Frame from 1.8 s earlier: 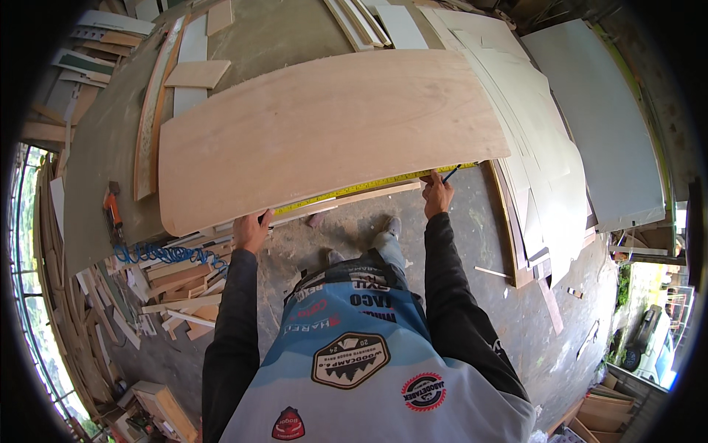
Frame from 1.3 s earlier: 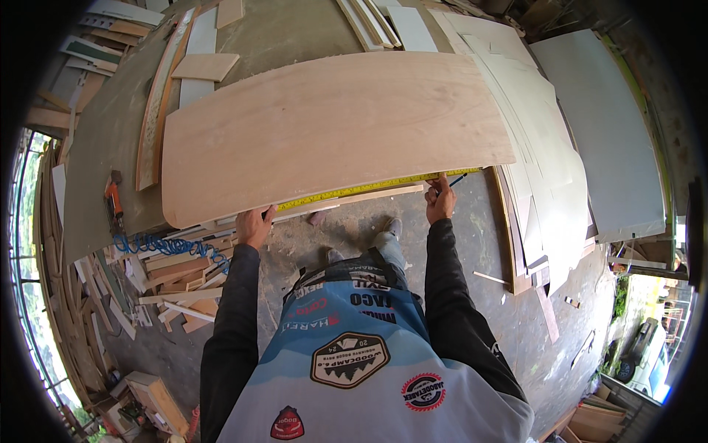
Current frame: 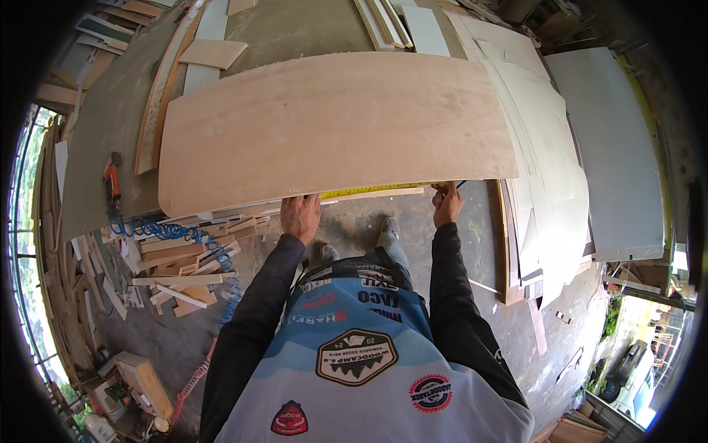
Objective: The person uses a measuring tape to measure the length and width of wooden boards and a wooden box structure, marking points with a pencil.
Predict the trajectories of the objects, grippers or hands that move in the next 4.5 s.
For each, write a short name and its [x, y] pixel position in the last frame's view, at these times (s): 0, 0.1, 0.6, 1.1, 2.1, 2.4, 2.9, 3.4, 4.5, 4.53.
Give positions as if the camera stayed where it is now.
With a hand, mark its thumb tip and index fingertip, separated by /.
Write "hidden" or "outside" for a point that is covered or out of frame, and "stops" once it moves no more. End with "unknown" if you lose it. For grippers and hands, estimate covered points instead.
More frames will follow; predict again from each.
yellow tape measure: [371, 189] [371, 189] [377, 189] [374, 189] [357, 191] stops
blue pencil: [458, 185] [458, 185] [461, 188] [470, 193] hidden hidden hidden hidden hidden hidden
right hand: [449, 178]/[439, 183] [449, 178]/[440, 184] [447, 182]/[443, 186] [460, 188]/[452, 186] [362, 186]/[362, 176] stops

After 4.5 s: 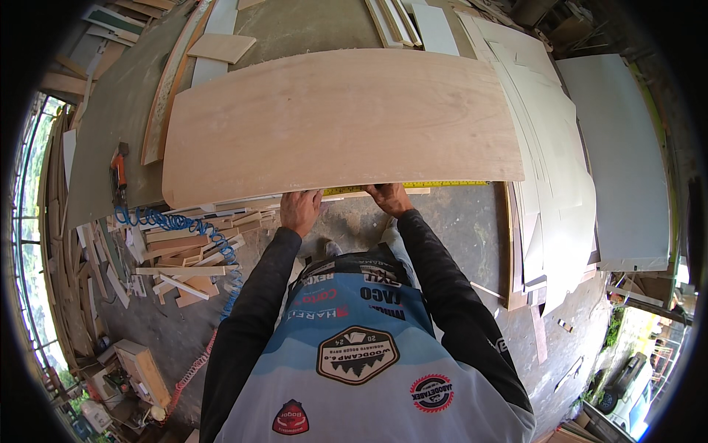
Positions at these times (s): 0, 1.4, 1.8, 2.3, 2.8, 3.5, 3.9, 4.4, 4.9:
yellow tape measure: [358, 189] [358, 189] [358, 189] [358, 190] [359, 190] [392, 185] [395, 183] [385, 214] [251, 191]
blue pencil: hidden hidden hidden hidden hidden [435, 217] [438, 207] [432, 223] [325, 173]
left hand: [322, 195]/[317, 189] [323, 194]/[318, 188] [323, 194]/[318, 188] [324, 198]/[318, 189] [322, 194]/[318, 189] [322, 191]/[316, 189] [322, 190]/[315, 190] [291, 237]/[291, 235] [229, 280]/[232, 280]

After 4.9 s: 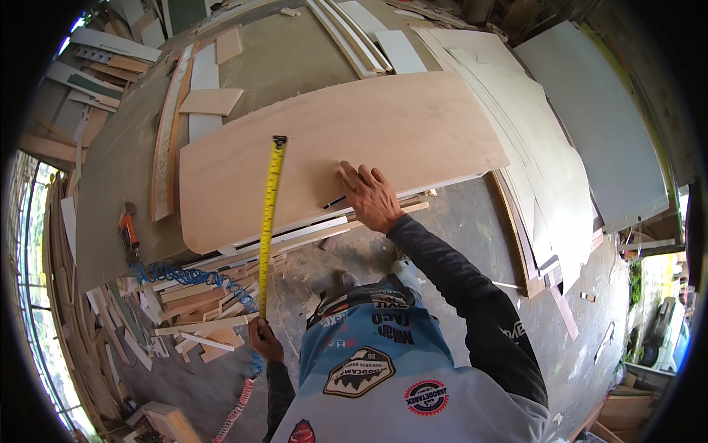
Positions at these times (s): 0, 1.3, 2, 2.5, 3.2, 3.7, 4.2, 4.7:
yellow tape measure: [267, 233] [312, 88] [352, 105] [365, 95] [366, 90] [347, 87] [336, 98] [337, 84]
blue pencil: [336, 200] [301, 85] [467, 107] [404, 104] [424, 102] [437, 100] [444, 97] [442, 91]
long plywood box with white interior: [337, 155] [340, 139] [345, 162] stops
left hand: [259, 320]/[262, 320] [155, 192]/[156, 192] [232, 132]/[230, 133] [252, 126]/[250, 125] [221, 134]/[220, 132] [228, 130]/[225, 129] stops
right hand: [353, 198]/[341, 173] [318, 84]/[313, 76] [449, 89]/[446, 75] [416, 90]/[412, 88] [434, 87]/[427, 77] [432, 82]/[426, 72] [416, 86]/[404, 77] [445, 76]/[445, 71]

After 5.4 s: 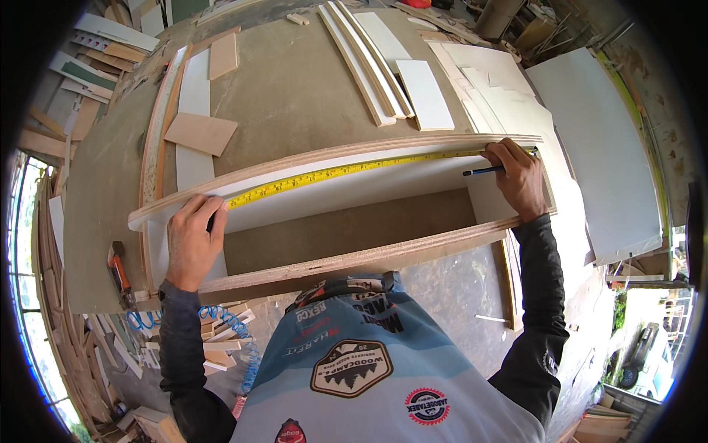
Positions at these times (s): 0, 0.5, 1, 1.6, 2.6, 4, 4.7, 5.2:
yellow tape measure: [354, 168] [358, 170] [370, 163] [379, 162] [385, 163] [364, 166] [370, 168] [380, 168]
blue pencil: [483, 171] [486, 170] [480, 170] [471, 167] [545, 156] [428, 229] [398, 203] [411, 222]
right hand: [490, 157]/[492, 151] [488, 154]/[493, 151] [492, 162]/[493, 152] [490, 163]/[489, 152] [534, 155]/[539, 156] [418, 229]/[399, 204] [401, 220]/[378, 191] [385, 229]/[385, 192]

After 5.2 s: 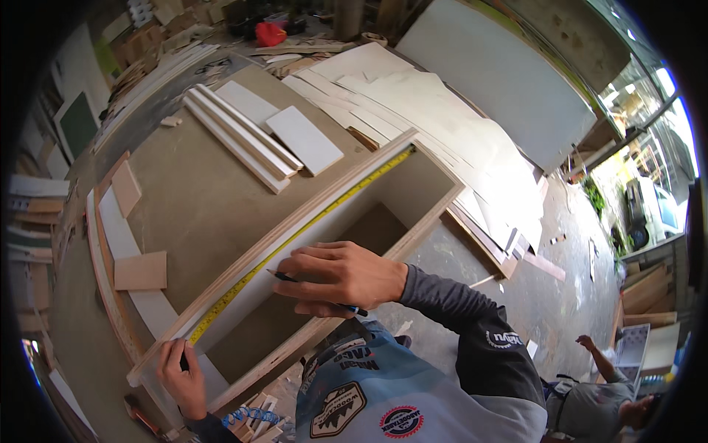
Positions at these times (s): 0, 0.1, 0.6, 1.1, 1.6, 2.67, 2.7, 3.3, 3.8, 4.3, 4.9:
yellow tape measure: [288, 240] [286, 242] [243, 329] [274, 390] [286, 422] [285, 438] [280, 438] outside [120, 412] [73, 377] [188, 295]
blue pencil: [319, 292] [318, 295] [325, 288] [296, 373] outside outside outside outside [256, 423] [309, 417] [500, 234]
left hand: [185, 345]/[182, 342] [187, 345]/[184, 341] [208, 369]/[207, 372] outside outside outside outside outside outside [138, 432]/[137, 425] [138, 394]/[138, 391]
right hand: [303, 308]/[284, 284] [307, 304]/[285, 287] [308, 298]/[283, 297] [293, 391]/[260, 385] outside outside outside outside/[160, 441] [242, 417]/[222, 394] [318, 440]/[283, 394] [529, 283]/[488, 252]

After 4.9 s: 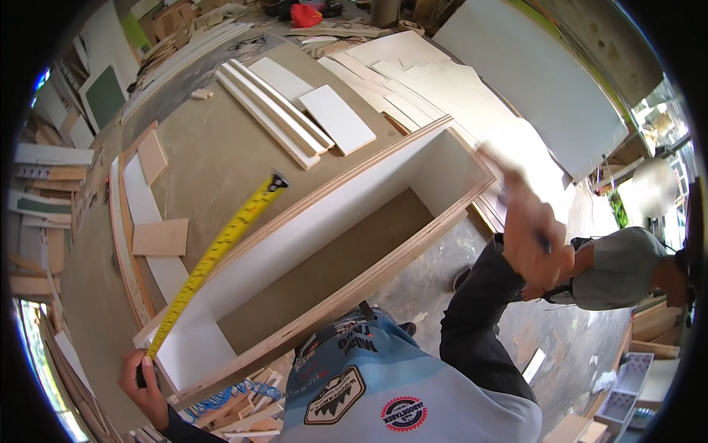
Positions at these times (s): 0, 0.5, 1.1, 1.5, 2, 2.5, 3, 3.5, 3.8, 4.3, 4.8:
yellow tape measure: [207, 264] [329, 225] [337, 214] [327, 219] [340, 208] [336, 210] [328, 206] [324, 210] [324, 209] [312, 208] [321, 206]
blue pencil: [531, 227] [448, 227] [394, 200] [404, 197] [464, 159] [461, 140] [464, 142] [465, 139] [464, 138] [462, 146] [407, 229]
left hand: [143, 360]/[144, 357] [211, 303]/[209, 301] [234, 297]/[231, 292] [205, 319]/[205, 317] [212, 310]/[211, 308] [213, 305]/[212, 303] [213, 299]/[211, 295] [212, 300]/[209, 293] [212, 300]/[209, 292] [206, 298]/[204, 292] [216, 293]/[214, 287]
right hand: [554, 280]/[519, 243] [421, 211]/[423, 193] [381, 192]/[375, 179] [394, 189]/[384, 174] [453, 144]/[455, 133] [443, 132]/[450, 129] [444, 130]/[452, 128] [445, 128]/[454, 127] [446, 127]/[453, 123] [449, 120]/[453, 108] [385, 236]/[375, 205]

